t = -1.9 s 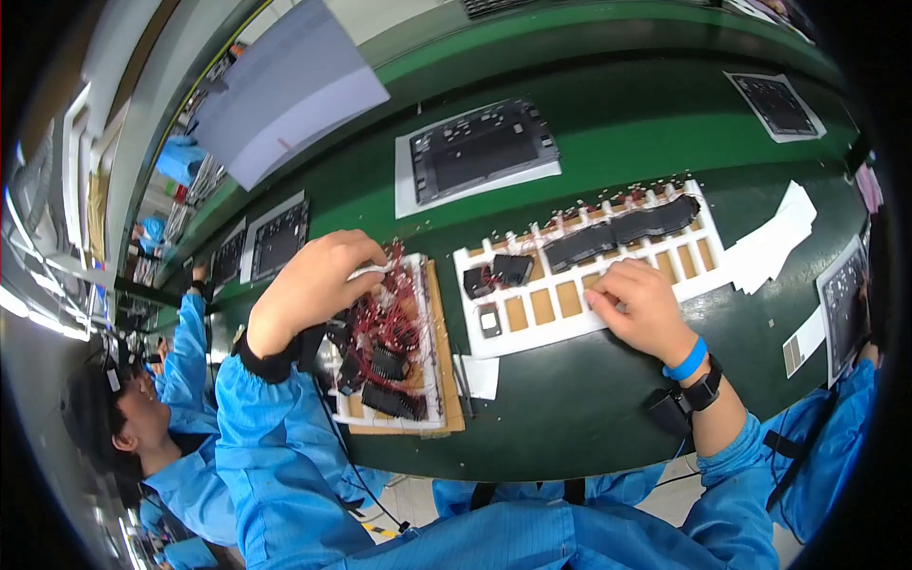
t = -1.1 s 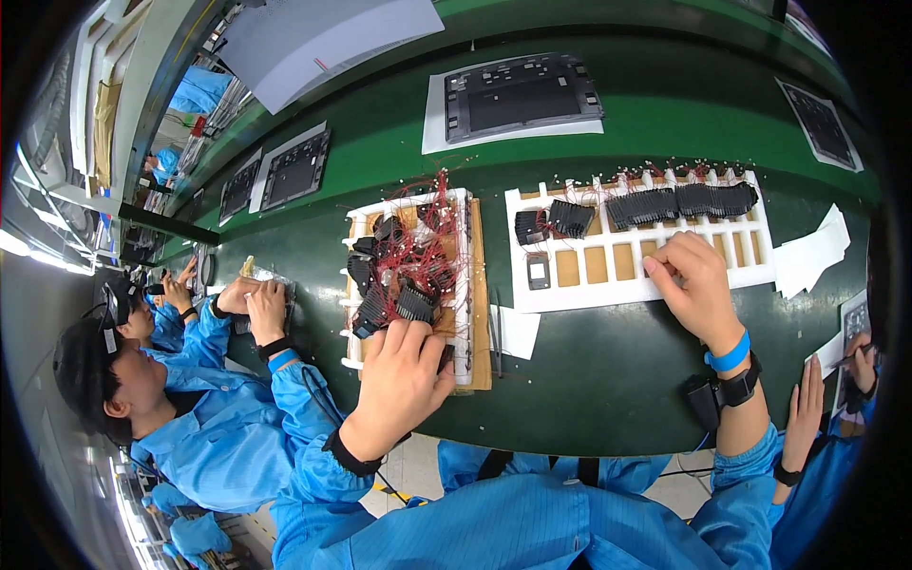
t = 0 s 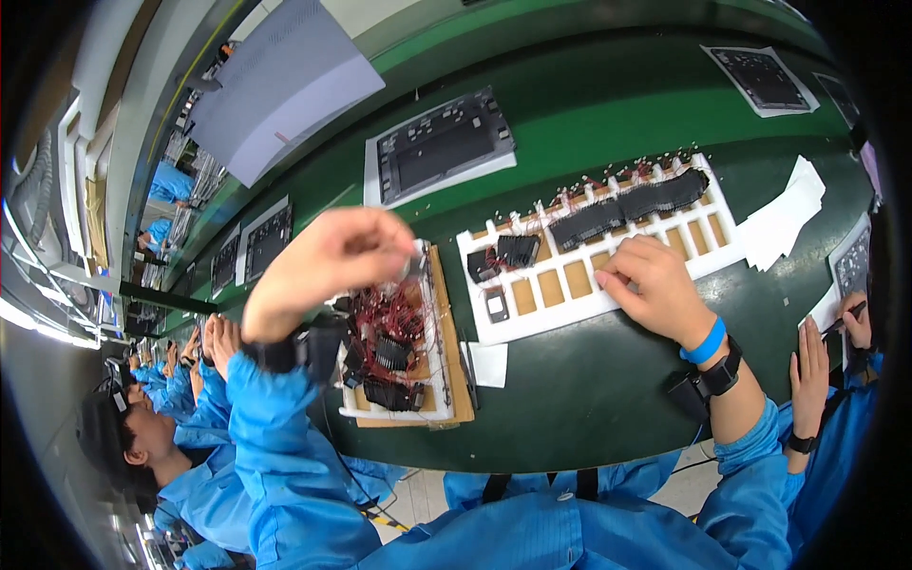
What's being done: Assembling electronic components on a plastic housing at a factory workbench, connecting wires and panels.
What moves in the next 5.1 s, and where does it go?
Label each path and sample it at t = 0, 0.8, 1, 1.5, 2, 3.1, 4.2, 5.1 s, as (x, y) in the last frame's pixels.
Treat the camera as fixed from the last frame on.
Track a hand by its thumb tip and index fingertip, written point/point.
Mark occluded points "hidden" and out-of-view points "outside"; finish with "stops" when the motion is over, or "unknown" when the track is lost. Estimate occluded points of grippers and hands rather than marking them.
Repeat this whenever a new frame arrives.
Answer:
small black speaker module with red wires: (413, 261) (471, 147) (472, 148) (463, 150) (455, 152) (446, 159) hidden hidden
left hand: (401, 263)/(408, 256) (472, 138)/(467, 148) (472, 140)/(466, 150) (462, 142)/(446, 142) (454, 149)/(445, 145) (440, 156)/(427, 158) (415, 184)/(425, 159) (494, 320)/(488, 296)

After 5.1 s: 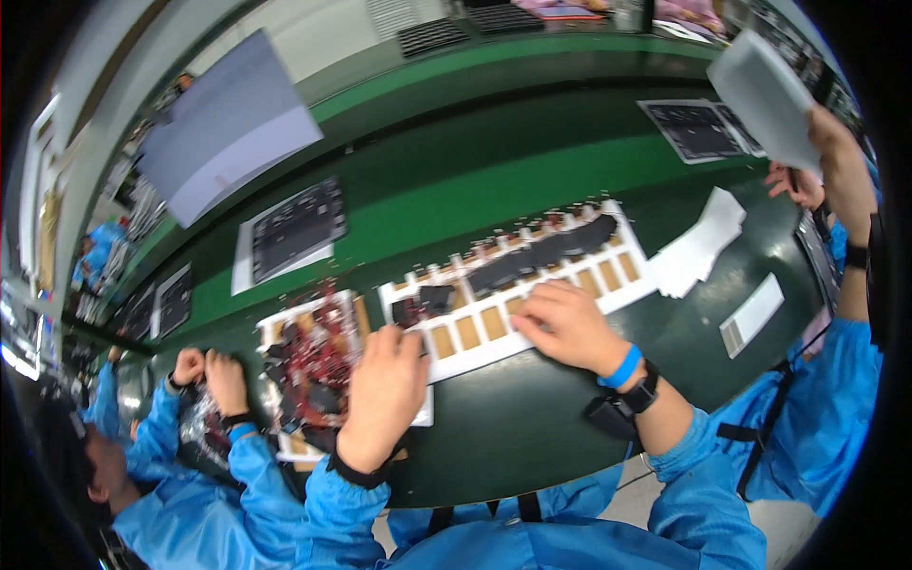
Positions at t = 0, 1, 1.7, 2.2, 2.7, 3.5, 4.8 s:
right hand: (516, 322)/(523, 318) (521, 319)/(533, 320) (527, 315)/(538, 317) (525, 316)/(537, 319) (526, 317)/(537, 319) (520, 356)/(531, 326) (502, 363)/(515, 333)

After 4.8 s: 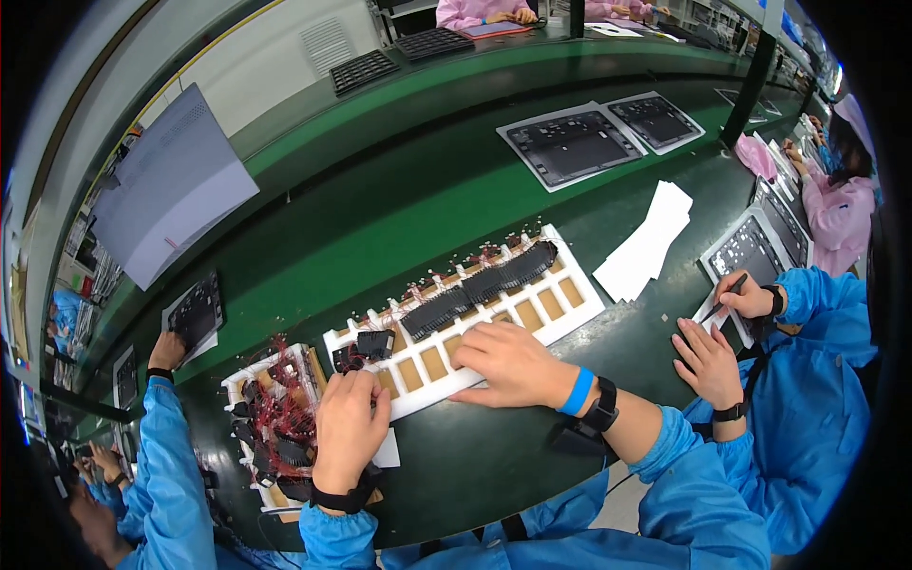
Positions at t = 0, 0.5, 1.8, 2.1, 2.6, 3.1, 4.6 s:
small black and silver speaker module: hidden hidden hidden hidden hidden (351, 384) (513, 198)
left hand: (382, 394)/(373, 395) (394, 386)/(385, 385) (399, 381)/(392, 378) (398, 383)/(391, 378) (377, 414)/(375, 391) (348, 390)/(333, 363) (126, 491)/(116, 486)
right hand: (459, 398)/(467, 368) (470, 393)/(477, 365) (488, 382)/(488, 356) (484, 385)/(484, 357) (473, 386)/(481, 360) (472, 390)/(479, 363) (515, 215)/(499, 190)

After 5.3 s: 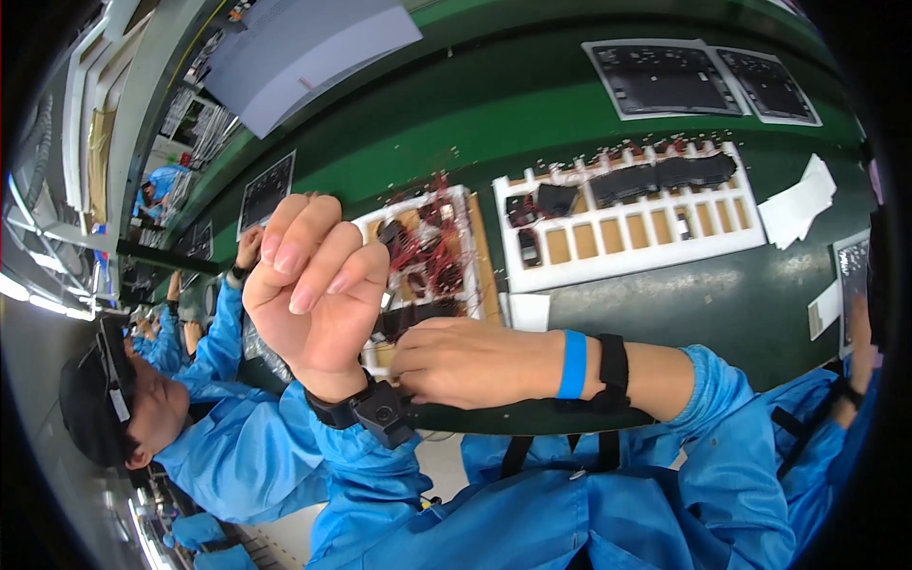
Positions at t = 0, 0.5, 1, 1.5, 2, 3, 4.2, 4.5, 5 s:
small black and silver speaker module: hidden hidden hidden hidden hidden hidden (474, 358) (450, 344) hidden
left hand: (281, 252)/(262, 256) (274, 350)/(257, 338) (228, 532)/(250, 520) (283, 210)/(281, 227) (334, 199)/(335, 205) (337, 197)/(337, 205) (250, 343)/(287, 406) (240, 389)/(284, 429) (285, 295)/(337, 293)
right hand: (419, 405)/(415, 388) (418, 370)/(405, 353) (436, 405)/(423, 393) (466, 401)/(457, 390) (470, 399)/(462, 389) (469, 399)/(457, 393) (450, 383)/(448, 369) (448, 353)/(449, 342) (470, 403)/(454, 408)

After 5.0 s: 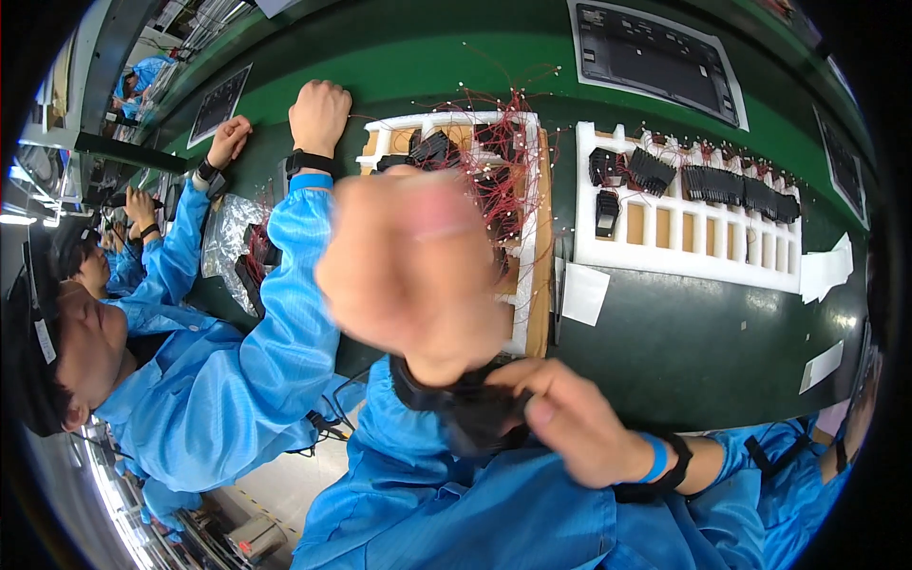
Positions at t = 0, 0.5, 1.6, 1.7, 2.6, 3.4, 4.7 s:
small black and silver speaker module: hidden hidden (786, 74) (754, 65) (668, 47) (651, 41) (617, 34)
left hand: (298, 230)/(398, 235) (258, 195)/(263, 241) (489, 315)/(486, 270) (489, 315)/(485, 272) (499, 335)/(492, 295) (498, 330)/(490, 297) unknown
right hand: (527, 404)/(497, 403) (485, 436)/(488, 414) (796, 80)/(783, 83) (763, 71)/(755, 81) (672, 50)/(680, 48) (644, 32)/(647, 37) (614, 34)/(617, 31)

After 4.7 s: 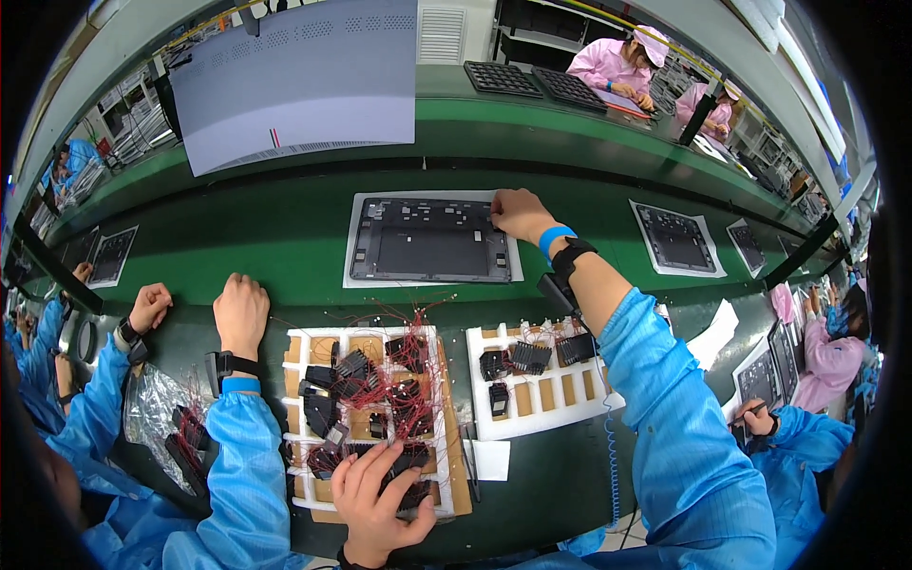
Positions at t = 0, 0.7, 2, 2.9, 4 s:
small black and silver speaker module: (494, 218) (467, 220) hidden hidden hidden
right hand: (493, 219)/(495, 214) (462, 223)/(471, 218) (510, 416)/(514, 402) (497, 404)/(513, 402) (457, 498)/(465, 488)

